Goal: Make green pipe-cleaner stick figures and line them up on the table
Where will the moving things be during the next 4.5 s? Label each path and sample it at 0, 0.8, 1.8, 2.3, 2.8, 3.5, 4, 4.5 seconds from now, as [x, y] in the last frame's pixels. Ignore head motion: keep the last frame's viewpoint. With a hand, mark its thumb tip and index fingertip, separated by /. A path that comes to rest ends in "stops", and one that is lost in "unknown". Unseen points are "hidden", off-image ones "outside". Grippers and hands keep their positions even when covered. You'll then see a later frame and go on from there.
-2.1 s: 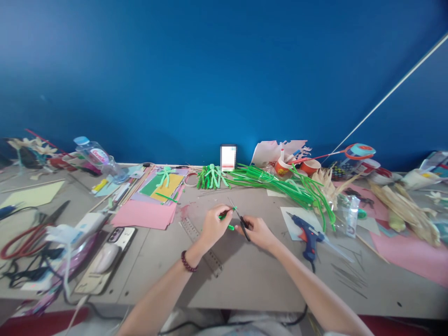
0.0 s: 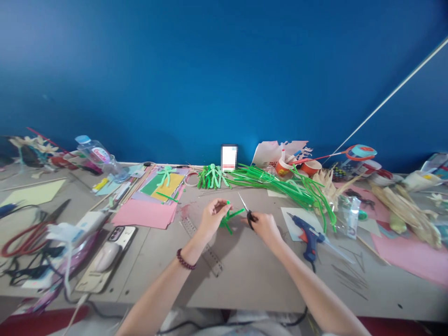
green pipe-cleaner stick figure: [227, 219] [228, 229] [237, 217] [239, 217] [237, 218] [226, 217] stops
black-handled scissors: [248, 212] [244, 216] [239, 214] [239, 214] [239, 214] [244, 217] stops
left hand: [231, 206]/[228, 205] [234, 207]/[230, 203] [237, 215]/[240, 211] [238, 220]/[243, 211] [238, 215]/[239, 213] [231, 207]/[232, 206] [229, 204]/[229, 204] [232, 207]/[232, 208]
right hand: [242, 217]/[247, 223] [247, 223]/[252, 220] [241, 216]/[242, 213] [244, 214]/[245, 210] [242, 216]/[243, 214] [249, 222]/[249, 222] [243, 218]/[243, 217] unknown

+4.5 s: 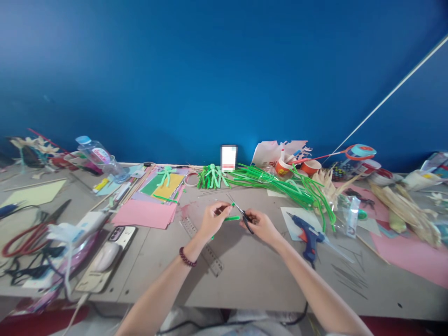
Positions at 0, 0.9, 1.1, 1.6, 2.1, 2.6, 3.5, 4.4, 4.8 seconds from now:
green pipe-cleaner stick figure: [224, 217] [226, 218] [225, 216] [226, 216] [230, 218] [236, 212] [246, 209] [237, 214] [238, 214]
left hand: [232, 207]/[232, 208] [231, 208]/[232, 211] [229, 206]/[231, 207] [230, 207]/[234, 210] [236, 224]/[242, 210] [233, 218]/[247, 215] [242, 220]/[246, 220] [241, 215]/[238, 217] [241, 215]/[239, 216]

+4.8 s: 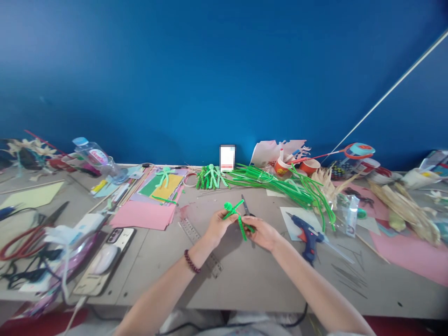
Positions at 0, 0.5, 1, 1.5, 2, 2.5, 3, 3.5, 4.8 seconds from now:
left hand: [240, 216]/[238, 216] [232, 208]/[231, 209] [237, 213]/[235, 213] [239, 213]/[237, 214] [238, 212]/[235, 212] [237, 213]/[235, 214] [229, 207]/[232, 207] [232, 208]/[232, 209] [233, 210]/[233, 215]
right hand: [242, 220]/[242, 221] [252, 213]/[255, 210] [244, 217]/[240, 215] [244, 218]/[240, 217] [241, 218]/[238, 212] [242, 218]/[236, 214] [241, 217]/[238, 208] [240, 219]/[235, 214] [240, 220]/[236, 217]

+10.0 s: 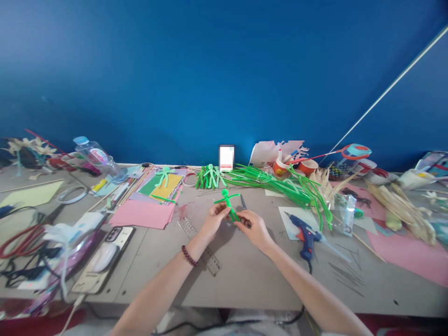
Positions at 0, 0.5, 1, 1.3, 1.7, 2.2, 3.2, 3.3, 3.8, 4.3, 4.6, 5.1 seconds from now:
right hand: [235, 222]/[234, 218] [237, 220]/[234, 218] [237, 219]/[234, 218] [238, 218]/[237, 217] stops

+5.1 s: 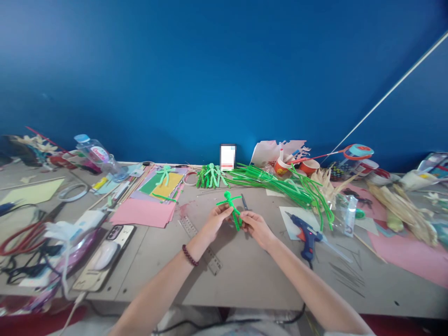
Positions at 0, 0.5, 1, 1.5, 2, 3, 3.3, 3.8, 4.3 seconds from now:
green pipe-cleaner stick figure: [233, 208] [234, 210] [239, 218] [239, 217] [241, 219] [241, 221] [239, 219] [237, 224] [238, 223]
left hand: [235, 208]/[233, 208] [236, 210]/[235, 210] [241, 216]/[240, 219] [241, 215]/[239, 220] [235, 210]/[239, 213] [243, 217]/[238, 220] [240, 214]/[237, 216] [240, 220]/[238, 220] [241, 219]/[239, 219]
right hand: [241, 215]/[240, 218] [244, 212]/[240, 215] [245, 211]/[244, 208] [243, 216]/[242, 213] [245, 212]/[245, 212] [244, 217]/[242, 219] [245, 218]/[238, 215] [240, 223]/[238, 223] [240, 222]/[240, 224]

